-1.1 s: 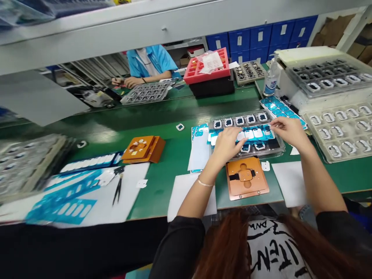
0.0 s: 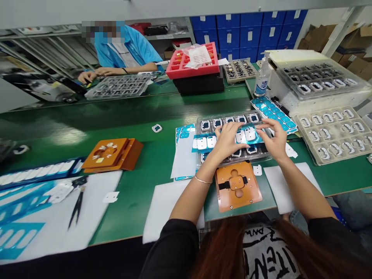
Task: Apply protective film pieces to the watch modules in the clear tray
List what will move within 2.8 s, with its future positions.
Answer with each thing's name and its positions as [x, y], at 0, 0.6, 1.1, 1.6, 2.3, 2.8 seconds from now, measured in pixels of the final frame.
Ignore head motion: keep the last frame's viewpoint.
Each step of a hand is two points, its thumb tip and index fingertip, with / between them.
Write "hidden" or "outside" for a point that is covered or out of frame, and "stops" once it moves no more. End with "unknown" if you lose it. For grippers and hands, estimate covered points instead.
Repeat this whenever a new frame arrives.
blue backing strip with white film pieces: [228, 139] [221, 144] [221, 145] [225, 150] [226, 152] [229, 149]
small black-and-white film piece: [251, 134] [243, 132] [245, 140] [248, 135] [246, 136] [256, 130]
left hand: [249, 147]/[244, 124] [246, 140]/[235, 140] [244, 143]/[237, 150] [242, 146]/[226, 149] [240, 153]/[216, 147] [233, 149]/[224, 149]
right hand: [259, 128]/[261, 121] [244, 145]/[241, 135] [240, 148]/[241, 137] [251, 137]/[251, 134] [252, 135]/[250, 134] [260, 131]/[260, 129]

